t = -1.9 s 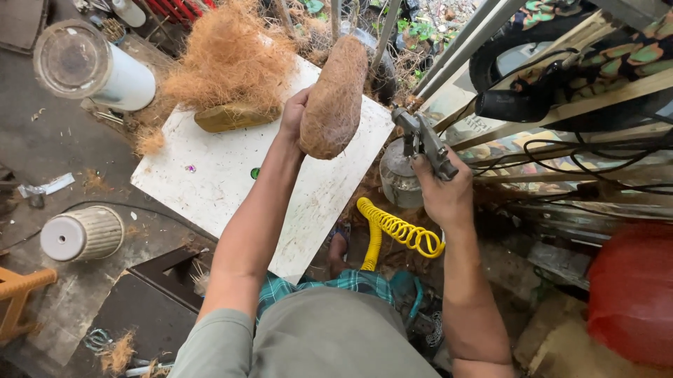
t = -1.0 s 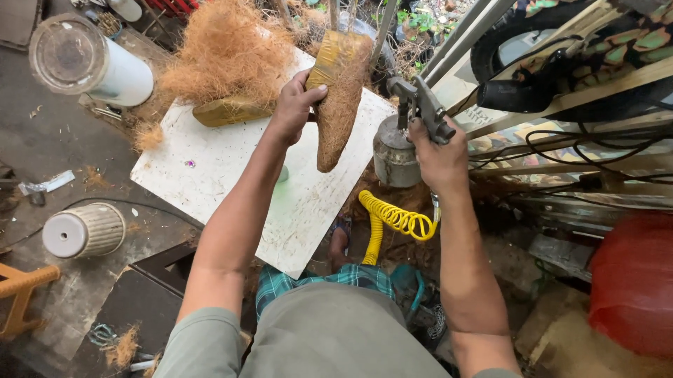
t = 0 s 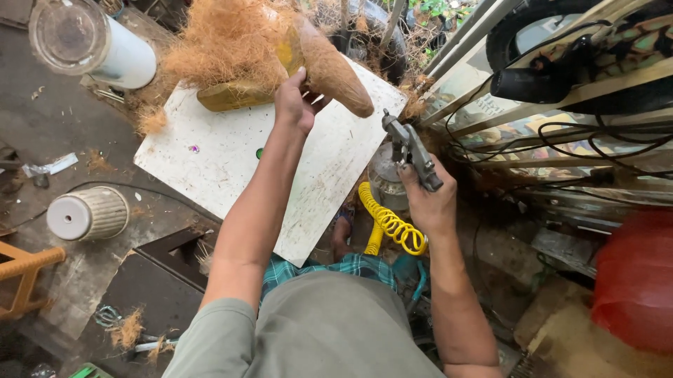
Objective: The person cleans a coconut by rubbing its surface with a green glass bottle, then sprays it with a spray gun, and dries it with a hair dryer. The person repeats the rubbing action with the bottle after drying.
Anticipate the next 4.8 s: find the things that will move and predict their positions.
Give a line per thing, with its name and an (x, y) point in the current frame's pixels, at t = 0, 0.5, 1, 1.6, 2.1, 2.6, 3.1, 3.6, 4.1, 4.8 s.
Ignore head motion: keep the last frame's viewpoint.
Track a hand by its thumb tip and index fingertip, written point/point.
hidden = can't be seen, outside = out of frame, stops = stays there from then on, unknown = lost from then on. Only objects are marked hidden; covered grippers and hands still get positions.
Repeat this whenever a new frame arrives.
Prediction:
shoe form covered in coconut fiber: (324, 68) (325, 81) (323, 85) (315, 106) (326, 120) (332, 102) (325, 106) (328, 117) (333, 100) (342, 133)
metal spray gun with yellow coiled hose: (401, 161) (399, 168) (391, 176) (398, 165) (413, 154) (405, 166) (405, 161) (374, 178) (422, 189) (412, 206)
left hand: (305, 70)/(310, 70) (302, 84)/(316, 86) (307, 95)/(320, 84) (314, 109)/(329, 101) (317, 109)/(331, 102) (325, 109)/(317, 88) (324, 101)/(315, 93) (331, 109)/(323, 102) (331, 118)/(339, 112) (343, 157)/(338, 158)
right hand: (403, 165)/(405, 164) (404, 177)/(403, 172) (392, 183)/(396, 176) (398, 172)/(399, 165) (413, 155)/(408, 157) (408, 173)/(410, 160) (403, 168)/(406, 157) (371, 184)/(372, 173) (429, 187)/(427, 188) (418, 209)/(410, 214)

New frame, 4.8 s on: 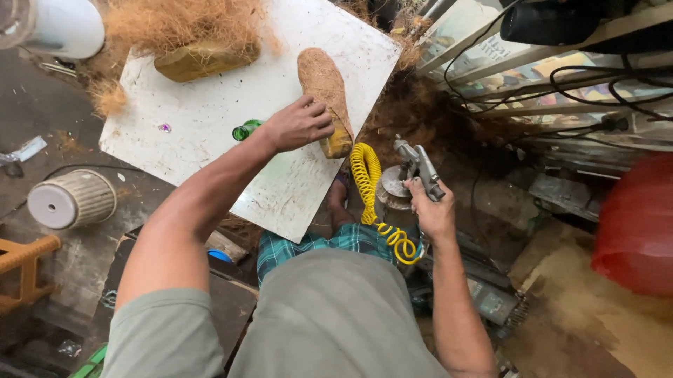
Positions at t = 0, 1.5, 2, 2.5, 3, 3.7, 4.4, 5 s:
shoe form covered in coconut fiber: (325, 99) (331, 79) (336, 85) (326, 82) (336, 84) (160, 81) (196, 120) (216, 113)
metal spray gun with yellow coiled hose: (409, 176) (408, 135) (400, 115) (415, 117) (409, 75) outside outside outside
left hand: (329, 126)/(324, 128) (323, 110)/(330, 111) (320, 119)/(334, 123) (312, 118)/(327, 122) (315, 127)/(330, 129) (173, 128)/(126, 85) (169, 159)/(161, 133) (190, 149)/(184, 135)
right hand: (416, 179)/(407, 185) (411, 115)/(406, 139) (399, 98)/(404, 118) (420, 98)/(416, 116) (412, 39)/(411, 72) outside outside outside

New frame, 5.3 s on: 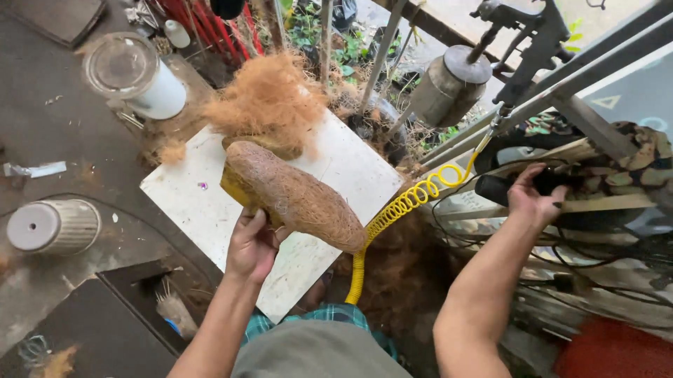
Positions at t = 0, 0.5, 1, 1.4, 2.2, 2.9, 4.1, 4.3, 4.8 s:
shoe form covered in coconut fiber: (291, 196) (281, 211) (283, 211) (295, 206) (286, 207) (263, 242) (248, 251) (242, 254) (246, 260)
black hair dryer: (503, 188) (523, 198) (623, 220) (602, 270) (272, 326) (154, 335) (101, 356) (104, 356) (61, 366)
left hand: (263, 212)/(263, 194) (252, 228)/(252, 210) (253, 230)/(255, 211) (266, 220)/(267, 206) (270, 204)/(267, 201) (250, 227)/(254, 222) (233, 232)/(241, 224) (229, 235)/(236, 226) (229, 231)/(241, 231)
right hand: (569, 184)/(540, 169) (562, 182)/(559, 169) (613, 193)/(580, 192) (575, 218)/(570, 218) (361, 357)/(354, 329) (303, 356)/(303, 324) (283, 364)/(280, 330) (271, 368)/(272, 334) (269, 362)/(271, 324)

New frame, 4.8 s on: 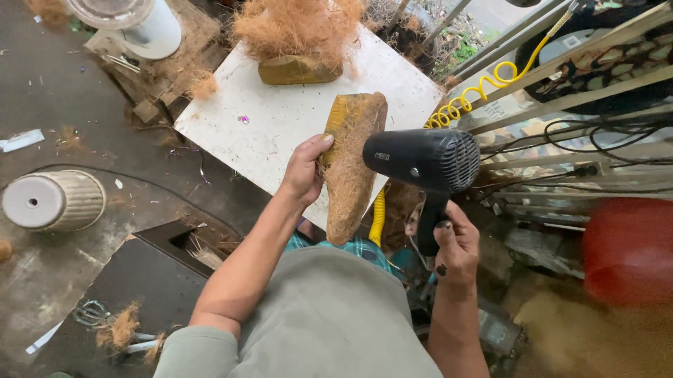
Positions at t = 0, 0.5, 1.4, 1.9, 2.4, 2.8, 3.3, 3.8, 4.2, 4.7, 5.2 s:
shoe form covered in coconut fiber: (351, 164) (350, 170) (343, 179) (345, 181) (340, 173) (338, 161) (337, 148) (340, 142) (341, 144) stops
black hair dryer: (425, 167) (448, 153) (461, 149) (452, 151) (439, 171) (430, 185) (427, 204) (438, 204) (444, 200) (445, 196) (461, 178)
left hand: (331, 136)/(339, 136) (335, 141)/(349, 144) (327, 154)/(337, 153) (328, 153)/(342, 153) (323, 147)/(340, 146) (328, 132)/(351, 128) (317, 125)/(342, 119) (312, 125)/(341, 123) (316, 122)/(345, 121) (297, 140)/(322, 141) (290, 144)/(314, 147)
right hand: (444, 223)/(423, 199) (459, 211)/(436, 190) (471, 207)/(441, 197) (467, 212)/(440, 194) (457, 228)/(433, 207) (452, 238)/(429, 226) (451, 253)/(433, 226) (463, 257)/(441, 232) (469, 251)/(444, 232) (468, 251)/(445, 243) (480, 229)/(456, 212)

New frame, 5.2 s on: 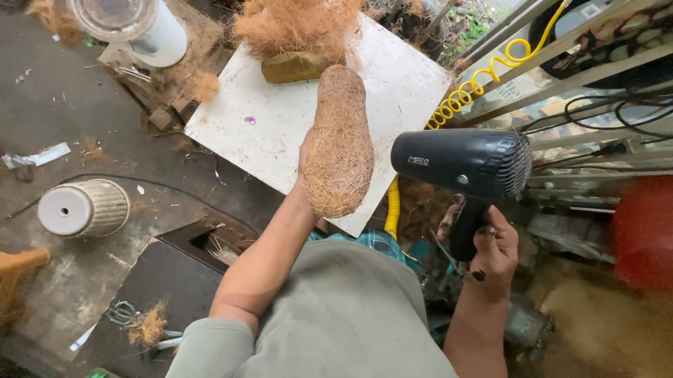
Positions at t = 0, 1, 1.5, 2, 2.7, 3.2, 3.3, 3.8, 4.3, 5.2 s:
shoe form covered in coconut fiber: (339, 142) (339, 139) (338, 142) (340, 152) (347, 166) (359, 166) (360, 167) (354, 169) (341, 169) (328, 164)
black hair dryer: (464, 168) (431, 191) (431, 192) (433, 182) (440, 173) (477, 157) (486, 154) (448, 176) (469, 169) (454, 196)
left hand: (293, 143)/(317, 144) (289, 151)/(310, 153) (287, 149)/(307, 153) (322, 125)/(345, 131) (339, 132)/(364, 139) (350, 137)/(351, 141) (351, 139)/(349, 141) (345, 138)/(346, 144) (334, 137)/(356, 135) (351, 158)/(372, 154)
right hand: (485, 220)/(461, 204) (463, 244)/(440, 218) (460, 245)/(441, 218) (458, 236)/(437, 228) (459, 228)/(440, 219) (498, 222)/(468, 194) (505, 220)/(475, 191) (465, 236)/(452, 218) (495, 233)/(464, 206) (482, 254)/(452, 234)

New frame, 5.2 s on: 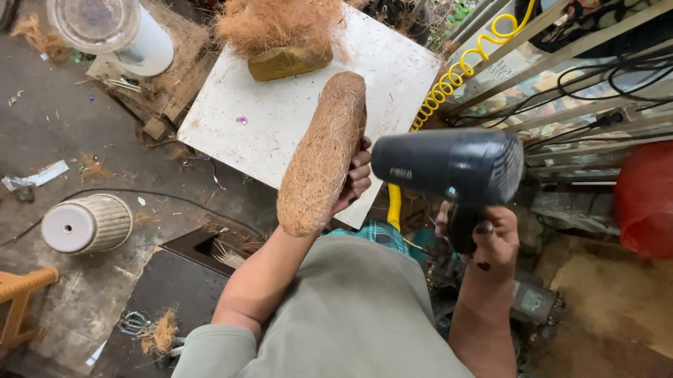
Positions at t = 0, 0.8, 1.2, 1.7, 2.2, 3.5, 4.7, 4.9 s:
shoe form covered in coconut fiber: (323, 154) (339, 157) (331, 130) (332, 128) (332, 125) (440, 89) (493, 105) (494, 109)
black hair dryer: (450, 171) (467, 129) (447, 171) (441, 174) (438, 174) (583, 54) (515, 3) (502, 7)
left hand: (346, 146)/(366, 140) (362, 141)/(367, 151) (359, 130)/(368, 139) (329, 139)/(340, 143) (315, 137)/(328, 137) (425, 93)/(408, 74) (497, 152)/(516, 134) (494, 159)/(522, 138)
right hand: (483, 226)/(451, 210) (492, 194)/(458, 171) (479, 220)/(467, 193) (475, 227)/(461, 194) (468, 224)/(459, 187) (601, 111)/(561, 105) (571, 42)/(544, 48) (557, 39)/(533, 46)

